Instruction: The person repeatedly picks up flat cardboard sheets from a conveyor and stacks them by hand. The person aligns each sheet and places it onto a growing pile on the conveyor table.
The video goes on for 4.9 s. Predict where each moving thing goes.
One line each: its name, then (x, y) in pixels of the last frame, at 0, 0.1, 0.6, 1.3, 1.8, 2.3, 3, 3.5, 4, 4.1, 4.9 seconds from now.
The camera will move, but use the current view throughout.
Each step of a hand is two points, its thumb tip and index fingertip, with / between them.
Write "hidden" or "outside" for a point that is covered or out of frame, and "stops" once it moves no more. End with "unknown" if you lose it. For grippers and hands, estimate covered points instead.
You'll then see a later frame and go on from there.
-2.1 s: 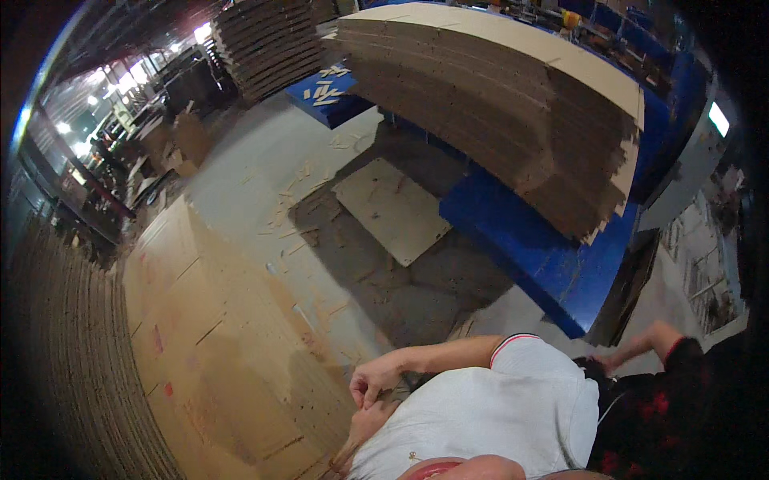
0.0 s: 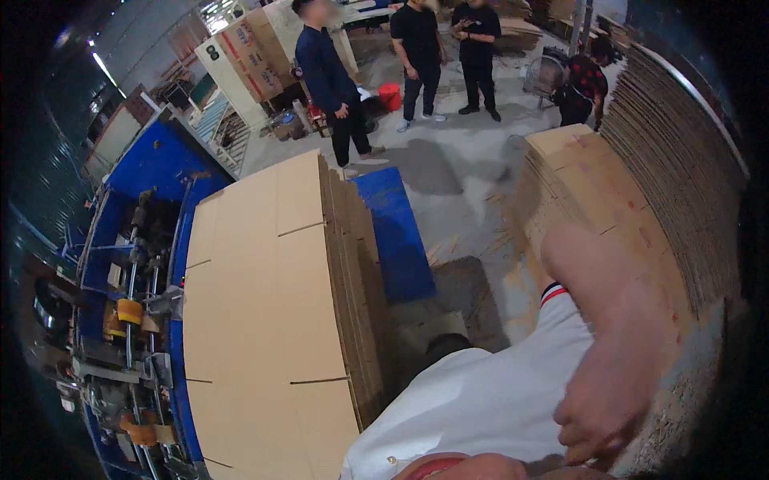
printed cardboard box blank: (264, 318) (264, 318) (253, 430) (275, 389) (256, 379) (246, 399) (240, 396) (205, 400) (159, 402) stops
printed cardboard box blank: hidden hidden hidden hidden hidden hidden hidden (270, 445) (270, 445) (268, 471) (273, 385)
left hand: (236, 474)/outside outside outside outside outside outside (342, 438)/(315, 418) (256, 422)/(233, 407) outside outside outside
right hand: (613, 454)/(583, 454) (614, 416)/(569, 438) (346, 262)/(337, 242) (336, 151)/(341, 158) (339, 213)/(336, 198) (301, 246)/(293, 237) (316, 310)/(299, 327) (251, 310)/(233, 327) (260, 275)/(250, 270) (254, 286)/(245, 281) (337, 202)/(345, 175)

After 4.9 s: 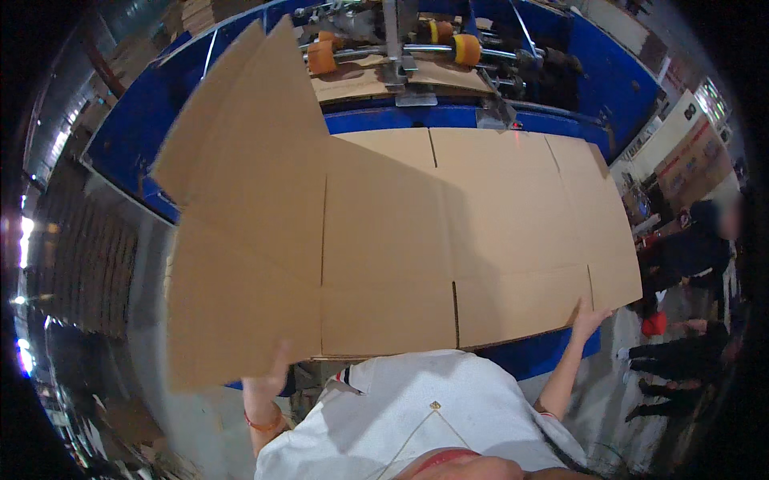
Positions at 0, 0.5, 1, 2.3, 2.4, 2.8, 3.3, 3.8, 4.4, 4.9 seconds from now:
printed cardboard box blank: (402, 228) (400, 224) (396, 195) (364, 86) (364, 86) (364, 86) (364, 86) (364, 86) hidden hidden
printed cardboard box blank: hidden hidden hidden (352, 240) (350, 236) (332, 241) (377, 236) (401, 229) (400, 203) (388, 172)
left hand: (228, 349)/(199, 325) (202, 287)/(194, 283) (340, 308)/(360, 282) (187, 262)/(178, 267) (183, 265)/(175, 274) (150, 254)/(136, 260) (187, 353)/(150, 327) (202, 293)/(190, 288) (341, 314)/(368, 289) (331, 257)/(355, 235)
right hand: (586, 297)/(608, 304) (573, 316)/(584, 308) (506, 286)/(493, 264) (491, 221)/(488, 206) (494, 219)/(491, 203) (497, 223)/(494, 208) (604, 299)/(609, 303) (593, 310)/(600, 301) (487, 293)/(471, 271) (477, 246)/(457, 223)

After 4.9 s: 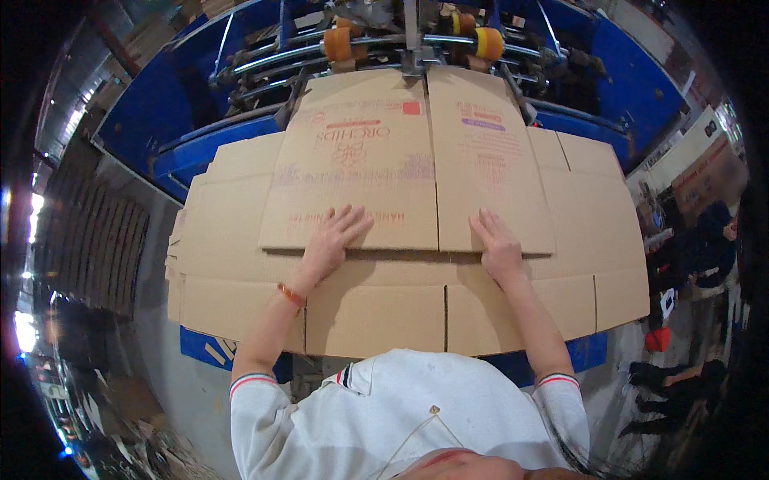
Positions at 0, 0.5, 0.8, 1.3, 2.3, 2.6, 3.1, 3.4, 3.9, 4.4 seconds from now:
printed cardboard box blank: (408, 156) (385, 76) (385, 76) (385, 76) (385, 76) hidden hidden hidden hidden hidden
printed cardboard box blank: (402, 270) (402, 270) (357, 227) (338, 234) (415, 211) (413, 202) (414, 187) (398, 174) (405, 139) (383, 73)
left hand: (343, 238)/(369, 218) (212, 216)/(202, 215) (193, 247)/(185, 256) (128, 229)/(118, 225) (227, 277)/(222, 267) (335, 309)/(357, 288) (341, 285)/(371, 266) (346, 256)/(374, 236) (360, 196)/(360, 177) (197, 240)/(192, 252)
right hand: (493, 242)/(475, 217) (511, 203)/(511, 188) (517, 202)/(516, 189) (517, 235)/(519, 221) (567, 300)/(575, 288) (541, 297)/(545, 275) (498, 290)/(485, 271) (496, 258)/(481, 237) (484, 210)/(484, 182) (484, 159)/(501, 138)

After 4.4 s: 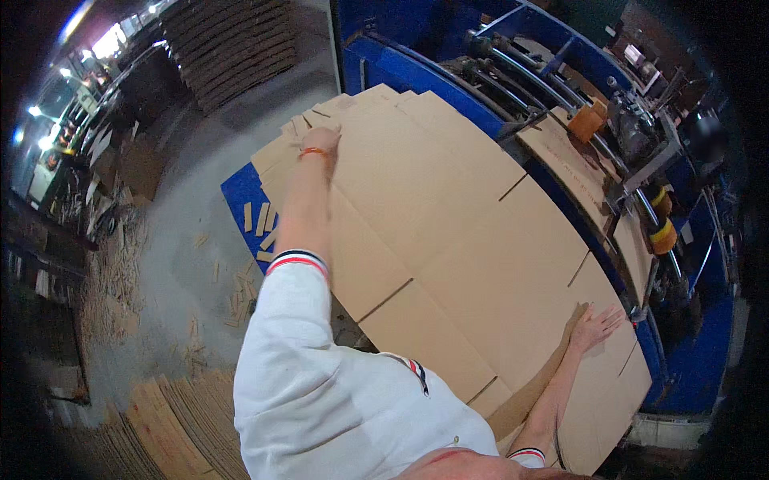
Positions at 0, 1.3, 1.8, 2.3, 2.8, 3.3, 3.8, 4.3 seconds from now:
printed cardboard box blank: (475, 258) (528, 296) (554, 295) (538, 285) (516, 295) (513, 298) (537, 280) (662, 323)
left hand: (344, 130)/(327, 133) (330, 135)/(327, 115) (420, 247)/(432, 233) (426, 313)/(462, 321) (437, 302)/(463, 276) (426, 152)/(403, 163) (448, 127)/(433, 133) (512, 125)/(513, 132)
right hand: (594, 304)/(617, 303) outside (558, 424)/(578, 417) (500, 400)/(512, 378) (462, 406)/(472, 391) (501, 444)/(524, 436) (605, 353)/(624, 351) (671, 396)/(683, 389)

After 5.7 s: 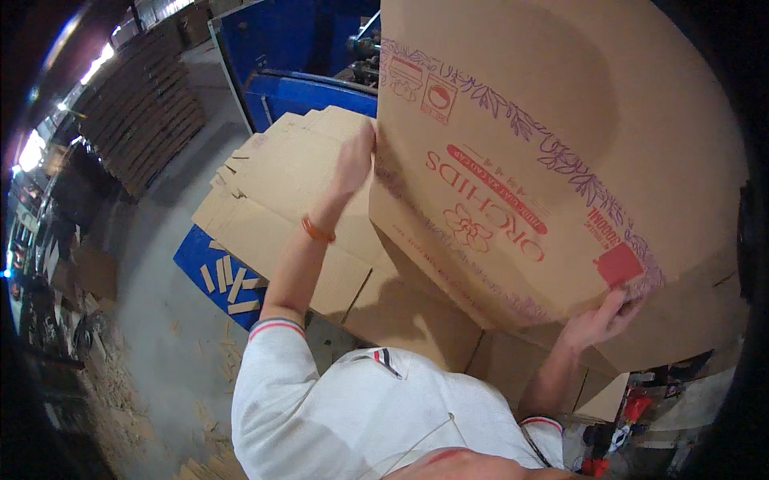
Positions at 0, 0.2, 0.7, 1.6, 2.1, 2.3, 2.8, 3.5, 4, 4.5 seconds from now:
printed cardboard box blank: (577, 204) (573, 205) (488, 254) (503, 257) (500, 230) (498, 229) (505, 164) (503, 122) stops
printed cardboard box blank: hidden hidden hidden hidden hidden hidden (455, 254) (428, 238) (444, 233) (473, 244)
left hand: (373, 126)/(387, 135) (370, 142)/(387, 158) (363, 193)/(354, 180) (269, 231)/(267, 219) (402, 290)/(433, 285) (400, 282)/(432, 278) (446, 183)/(466, 168) (268, 156)/(252, 158) (176, 179)/(202, 148) (263, 175)/(254, 160)
right hand: (622, 289)/(638, 274) (627, 275)/(644, 263) (524, 244)/(535, 239) (578, 418)/(583, 412) (507, 341)/(507, 319) (500, 335)/(498, 314) (542, 244)/(546, 224) (545, 306)/(552, 295) (556, 375)/(572, 375) (564, 422)/(565, 418)

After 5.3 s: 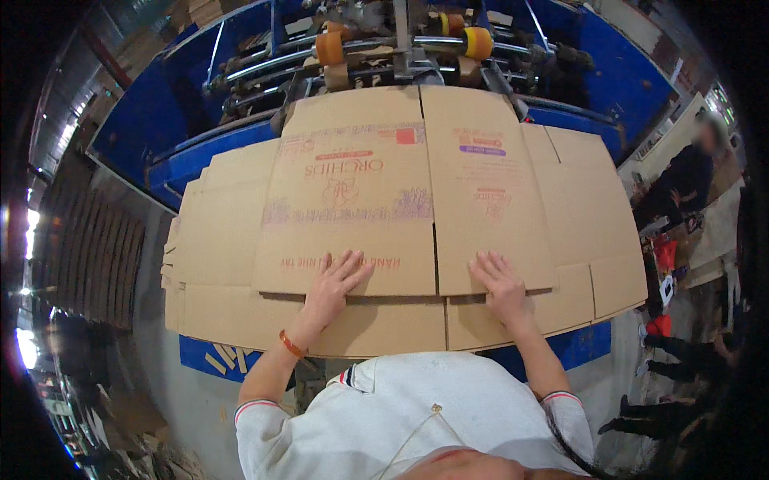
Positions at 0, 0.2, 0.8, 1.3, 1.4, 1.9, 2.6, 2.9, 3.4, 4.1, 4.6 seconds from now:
printed cardboard box blank: (406, 186) (403, 171) (392, 135) (377, 76) (377, 76) (377, 76) (377, 76) (377, 76) hidden hidden hidden
printed cardboard box blank: hidden hidden (354, 221) (354, 221) (354, 221) (350, 222) (402, 216) (401, 211) (412, 197) (380, 215) (401, 212)
left hand: (344, 285)/(371, 264) (342, 265)/(370, 243) (354, 184)/(369, 160) (208, 228)/(195, 233) (198, 242)/(190, 250) (149, 226)/(142, 225) (172, 280)/(161, 269) (227, 272)/(221, 264) (345, 303)/(375, 282) (322, 287)/(328, 261) (276, 183)/(268, 200)
right hand: (492, 282)/(474, 262) (489, 262)/(472, 242) (476, 181)/(465, 158) (470, 186)/(484, 168) (470, 187)/(484, 169) (488, 190)/(494, 173) (607, 323)/(602, 318) (579, 300)/(588, 290) (486, 295)/(471, 274) (439, 340)/(429, 320) (472, 337)/(470, 317)

